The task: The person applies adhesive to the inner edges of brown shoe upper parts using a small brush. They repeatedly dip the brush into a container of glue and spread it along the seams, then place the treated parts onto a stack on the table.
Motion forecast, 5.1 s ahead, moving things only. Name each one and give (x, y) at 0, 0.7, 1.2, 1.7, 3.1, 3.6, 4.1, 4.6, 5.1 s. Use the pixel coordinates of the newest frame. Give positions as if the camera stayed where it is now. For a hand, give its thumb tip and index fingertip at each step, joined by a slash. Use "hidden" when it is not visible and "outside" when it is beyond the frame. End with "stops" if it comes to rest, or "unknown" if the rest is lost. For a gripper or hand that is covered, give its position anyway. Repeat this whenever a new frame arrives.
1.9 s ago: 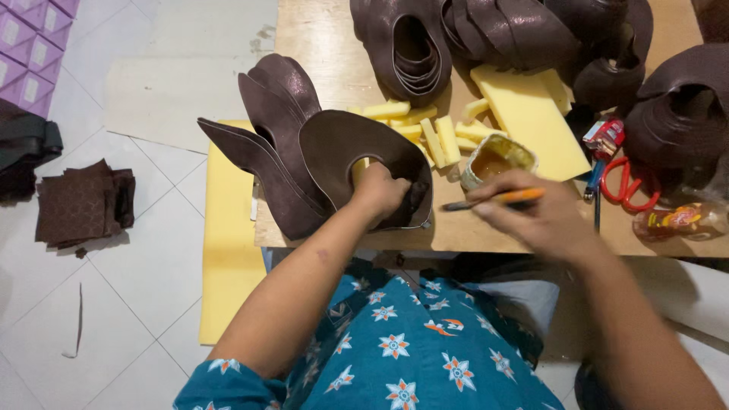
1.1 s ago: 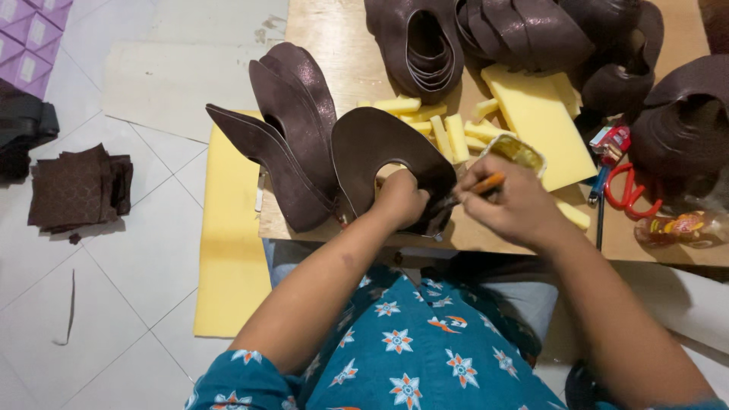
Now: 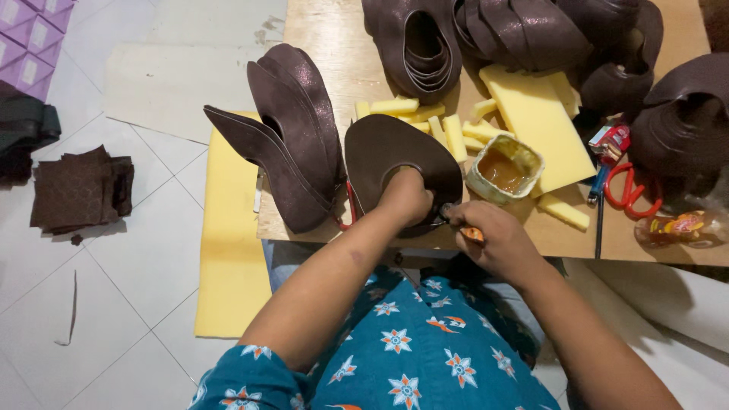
orange-handled glue brush: (461, 225) (487, 222) (459, 212) (446, 203) (459, 216) (463, 237) (458, 219) (443, 205) (428, 219)
brown shoe upper: (401, 165) (402, 168) (369, 173) (357, 178) (364, 176) (365, 177) (365, 184) stops
left hand: (431, 194)/(419, 193) (429, 194)/(418, 195) (406, 181)/(409, 173) (408, 181)/(405, 188) (434, 200)/(413, 201) (438, 201)/(425, 204) (420, 189)/(420, 191) stops
right hand: (459, 234)/(456, 219) (479, 232)/(482, 221) (446, 216)/(449, 203) (434, 208)/(440, 199) (444, 225)/(443, 216) (452, 245)/(445, 233) (448, 227)/(451, 217) (431, 200)/(431, 205) (416, 232)/(421, 221)

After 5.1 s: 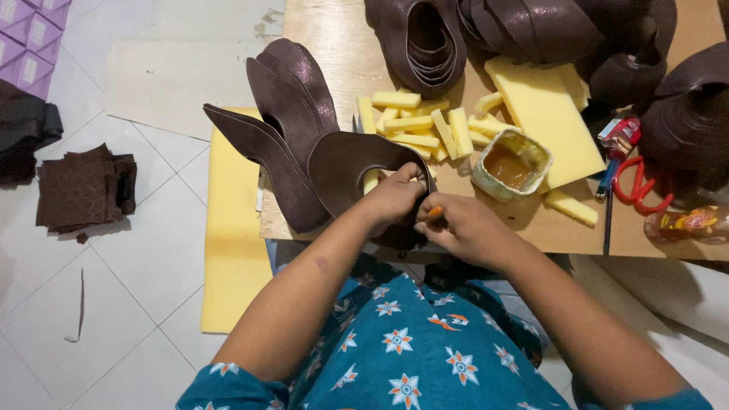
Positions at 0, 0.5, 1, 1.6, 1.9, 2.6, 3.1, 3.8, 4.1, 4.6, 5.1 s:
orange-handled glue brush: (433, 216) (446, 209) (444, 180) (563, 102) outside outside outside (534, 177) (499, 197) (362, 205) (368, 186)
brown shoe upper: (368, 184) (368, 185) (370, 184) (467, 56) outside outside outside stops
brown shoe upper: (272, 167) (272, 167) (272, 167) (272, 167) (272, 167) (272, 167) (272, 167) (272, 167) (270, 155) (286, 157) (282, 184)
left hand: (424, 184)/(428, 184) (421, 184)/(423, 184) (423, 188)/(420, 183) (434, 183)/(422, 155) (440, 167)/(429, 168) (442, 190)/(431, 180) (449, 183)/(435, 179) (433, 190)/(430, 167) (318, 162)/(261, 151) (313, 181)/(274, 171) (290, 187)/(278, 174)
right hand: (420, 230)/(425, 219) (436, 218)/(438, 210) (424, 186)/(438, 176) (534, 84)/(534, 90) outside outside outside (513, 154)/(501, 145) (476, 178)/(467, 170) (353, 218)/(341, 193) (345, 195)/(339, 185)

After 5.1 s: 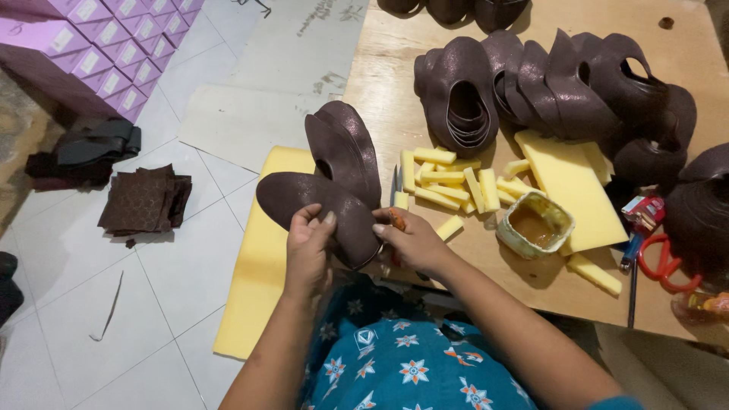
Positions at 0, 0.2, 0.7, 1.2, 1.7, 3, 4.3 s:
orange-handled glue brush: (398, 225) (397, 231) (425, 232) (453, 233) (515, 257) (507, 263) (583, 237)
brown shoe upper: (322, 213) (325, 219) (296, 206) (322, 208) (403, 188) (435, 175) (389, 219)
brown shoe upper: hidden hidden (424, 102) (397, 144) stops
left hand: (330, 216)/(321, 204) (320, 225)/(313, 208) (304, 215)/(294, 196) (368, 251)/(365, 231) (382, 247)/(383, 238) (466, 225)/(470, 220) (432, 253)/(442, 237)
right hand: (376, 231)/(372, 221) (371, 235)/(370, 238) (429, 181)/(425, 166) (425, 209)/(419, 213) (495, 232)/(499, 230) (486, 261)/(487, 246) (585, 218)/(570, 221)

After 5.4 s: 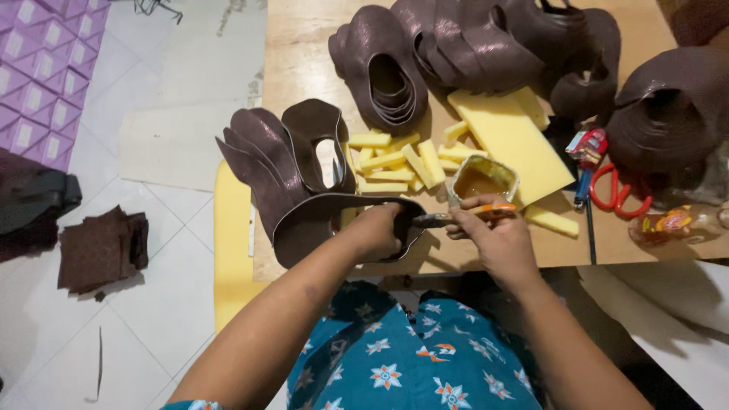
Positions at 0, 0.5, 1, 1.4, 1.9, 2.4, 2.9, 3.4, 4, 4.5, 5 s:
orange-handled glue brush: (465, 214) (432, 224) (430, 196) (441, 203) (499, 196) (442, 210) (468, 225) (448, 197) (504, 177) (535, 186) (557, 199)
brown shoe upper: (342, 225) (344, 238) (358, 240) (360, 238) (358, 235) (348, 246) (384, 254) (381, 222) (368, 238) (373, 241) (354, 227)
left hand: (398, 244)/(403, 216) (408, 244)/(408, 223) (409, 244)/(409, 223) (410, 239)/(410, 224) (398, 232)/(407, 215) (408, 237)/(403, 230) (422, 245)/(415, 246) (410, 227)/(408, 224) (406, 230)/(403, 234) (417, 246)/(424, 236) (409, 237)/(411, 218)
right hand: (463, 213)/(465, 207) (421, 231)/(426, 220) (424, 209)/(426, 198) (433, 217)/(440, 206) (479, 187)/(476, 183) (433, 221)/(430, 212) (443, 226)/(439, 219) (438, 204)/(440, 189) (483, 183)/(498, 174) (519, 186)/(527, 178) (533, 203)/(540, 193)

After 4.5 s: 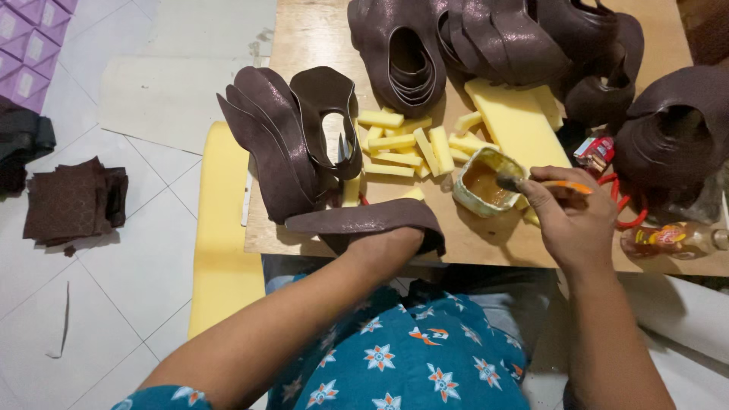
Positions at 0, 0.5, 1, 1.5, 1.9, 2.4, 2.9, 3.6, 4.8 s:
orange-handled glue brush: (544, 186) (565, 201) (476, 186) (457, 190) (446, 201) (434, 190) (434, 187) (436, 205) (443, 202)
brown shoe upper: (370, 223) (354, 208) (357, 204) (359, 208) (367, 206) (366, 208) (367, 208) (361, 209) (369, 205)
left hand: (415, 233)/(423, 224) (408, 223)/(412, 205) (406, 200)/(404, 172) (404, 204)/(411, 177) (407, 206)/(407, 164) (402, 214)/(406, 167) (408, 211)/(407, 184) (408, 220)/(406, 185) (412, 216)/(417, 179)
right hand: (529, 184)/(538, 177) (540, 202)/(548, 194) (467, 191)/(470, 179) (448, 196)/(451, 187) (435, 207)/(431, 192) (422, 199)/(424, 187) (426, 197)/(424, 184) (426, 211)/(429, 197) (433, 210)/(436, 197)

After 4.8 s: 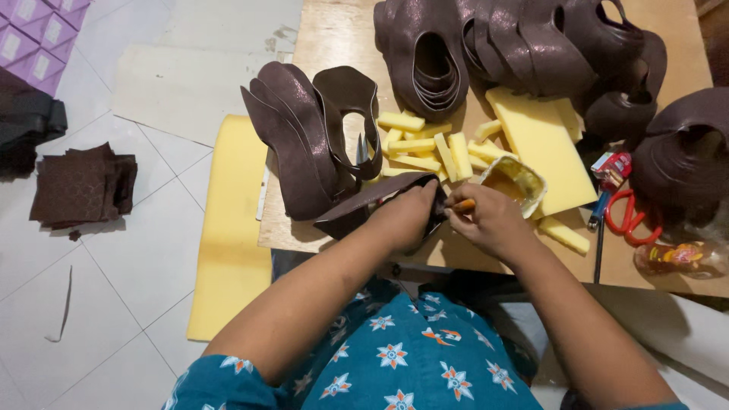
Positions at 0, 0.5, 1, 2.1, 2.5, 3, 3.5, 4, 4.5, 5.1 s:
orange-handled glue brush: (458, 207) (469, 207) (445, 210) (451, 217) (469, 212) (452, 208) (470, 209) (474, 207) (463, 217) (450, 211)
brown shoe upper: (382, 206) (383, 217) (384, 219) (383, 215) (380, 200) (372, 208) (376, 208) (380, 233) (386, 232) (373, 219)
left hand: (424, 220)/(432, 184) (418, 227)/(426, 206) (418, 230)/(430, 212) (418, 229)/(426, 212) (420, 220)/(421, 201) (408, 218)/(400, 217) (408, 221)/(401, 221) (409, 243)/(403, 236) (411, 232)/(412, 195) (410, 233)/(408, 194)
right hand: (447, 215)/(451, 202) (458, 211)/(465, 208) (437, 220)/(446, 216) (447, 229)/(449, 219) (449, 218)/(454, 211) (445, 212)/(453, 205) (456, 215)/(461, 209) (466, 209)/(469, 207) (456, 221)/(460, 214) (443, 221)/(443, 208)

